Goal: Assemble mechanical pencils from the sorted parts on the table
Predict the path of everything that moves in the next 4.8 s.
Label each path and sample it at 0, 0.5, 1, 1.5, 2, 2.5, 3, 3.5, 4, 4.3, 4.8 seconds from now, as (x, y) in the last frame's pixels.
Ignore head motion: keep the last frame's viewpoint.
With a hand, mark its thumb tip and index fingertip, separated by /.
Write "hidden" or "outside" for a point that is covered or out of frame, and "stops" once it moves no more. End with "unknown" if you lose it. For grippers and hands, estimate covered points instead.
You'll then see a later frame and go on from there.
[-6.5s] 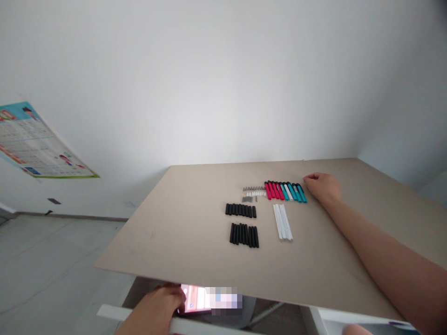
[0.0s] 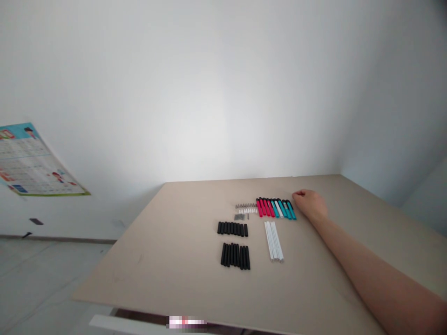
right hand: (295, 196)/(294, 197) (295, 196)/(294, 196) (296, 196)/(294, 196) (295, 194)/(292, 195) (289, 191)/(286, 191) (256, 214)/(253, 217) (254, 216)/(256, 221) (251, 217)/(251, 221) (250, 218)/(249, 221) (251, 217)/(247, 219) (249, 217)/(245, 219)

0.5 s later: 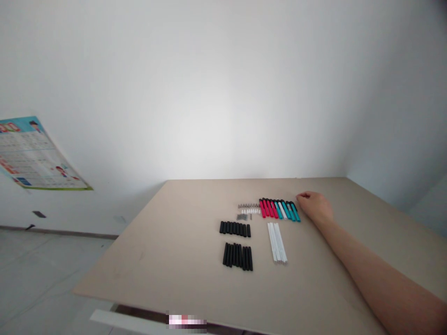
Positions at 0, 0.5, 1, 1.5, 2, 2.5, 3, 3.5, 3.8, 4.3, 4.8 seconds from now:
right hand: (299, 197)/(298, 198) (300, 197)/(298, 198) (299, 195)/(296, 196) (293, 192)/(290, 192) (260, 215)/(256, 217) (258, 216)/(259, 221) (254, 217)/(254, 221) (254, 218)/(252, 222) (254, 217)/(250, 219) stops

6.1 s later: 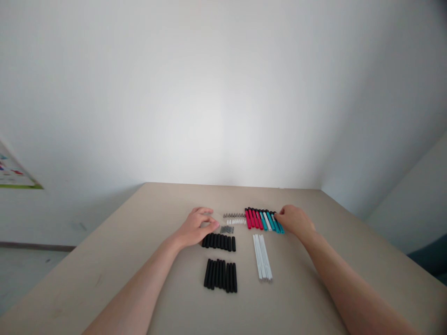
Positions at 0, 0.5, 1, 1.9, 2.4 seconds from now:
teal pencil barrel with black end: (279, 222) (281, 223) (263, 211) (228, 214) (220, 212)
left hand: (217, 223)/(218, 227) (217, 223)/(218, 227) (221, 221)/(226, 210) (215, 212)/(219, 213) (215, 216)/(219, 218)
right hand: (279, 215)/(281, 218) (279, 215)/(282, 219) (261, 206)/(264, 211) (242, 222)/(242, 226) (242, 223)/(239, 224)

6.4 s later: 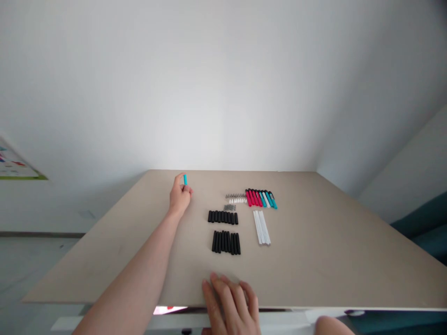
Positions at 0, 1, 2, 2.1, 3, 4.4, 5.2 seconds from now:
teal pencil barrel with black end: (185, 181) (212, 192) stops
thin white refill tube: (257, 228) (257, 228) (257, 228) (257, 228) (257, 228) (254, 223) (251, 220)
left hand: (188, 188)/(186, 174) (210, 189)/(214, 192) (215, 193)/(217, 194) (214, 193)/(217, 195) (218, 194)/(220, 194) (214, 189)/(218, 192) (215, 190)/(219, 192)
right hand: (209, 308)/(205, 285) (251, 189)/(246, 189) (244, 203)/(240, 203) (243, 204)/(238, 204) (257, 214)/(254, 214) (259, 220)/(251, 222) (258, 226)/(251, 228)

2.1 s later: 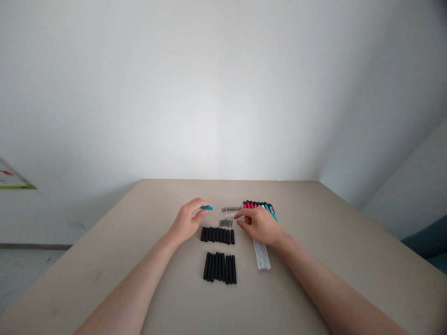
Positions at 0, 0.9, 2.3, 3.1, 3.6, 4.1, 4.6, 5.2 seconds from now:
thin white refill tube: (256, 253) (256, 253) (251, 251) (247, 250) (245, 250) (249, 247) (256, 253) (256, 253)
right hand: (240, 221)/(235, 220) (255, 232)/(252, 233) (258, 241)/(249, 243) (256, 248)/(248, 250) (258, 247)/(249, 252) (260, 242)/(251, 250) (255, 222)/(246, 221) (247, 213)/(247, 215)

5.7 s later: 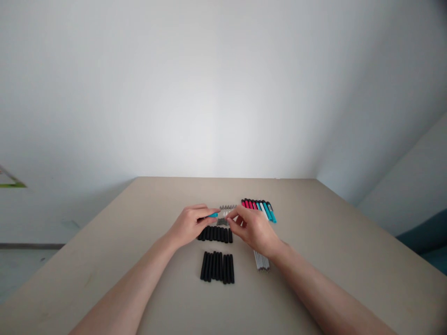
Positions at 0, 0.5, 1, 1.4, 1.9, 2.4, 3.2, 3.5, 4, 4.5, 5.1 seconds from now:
teal pencil barrel with black end: (211, 216) (220, 223) (211, 207) (212, 207) (209, 205) (191, 197) (167, 192) (167, 192) (198, 198) (221, 217) (216, 218)
thin white refill tube: (256, 260) (256, 260) (256, 260) (256, 260) (256, 243) (268, 242) (271, 256) (261, 258) (256, 233) (255, 217) (254, 200)
left hand: (215, 218)/(221, 212) (223, 225)/(224, 229) (212, 212)/(219, 204) (211, 211)/(217, 208) (209, 208)/(214, 206) (193, 199)/(195, 196) (172, 188)/(172, 189) (173, 188)/(174, 190) (203, 198)/(205, 195) (226, 221)/(230, 219) (222, 217)/(220, 225)
right hand: (229, 221)/(228, 222) (223, 224)/(226, 225) (243, 211)/(241, 212) (258, 230)/(253, 230) (251, 236)/(247, 233) (255, 240)/(246, 237) (246, 244)/(247, 242) (245, 243)/(245, 246) (251, 240)/(246, 241) (240, 234)/(244, 237) (239, 217)/(234, 215)

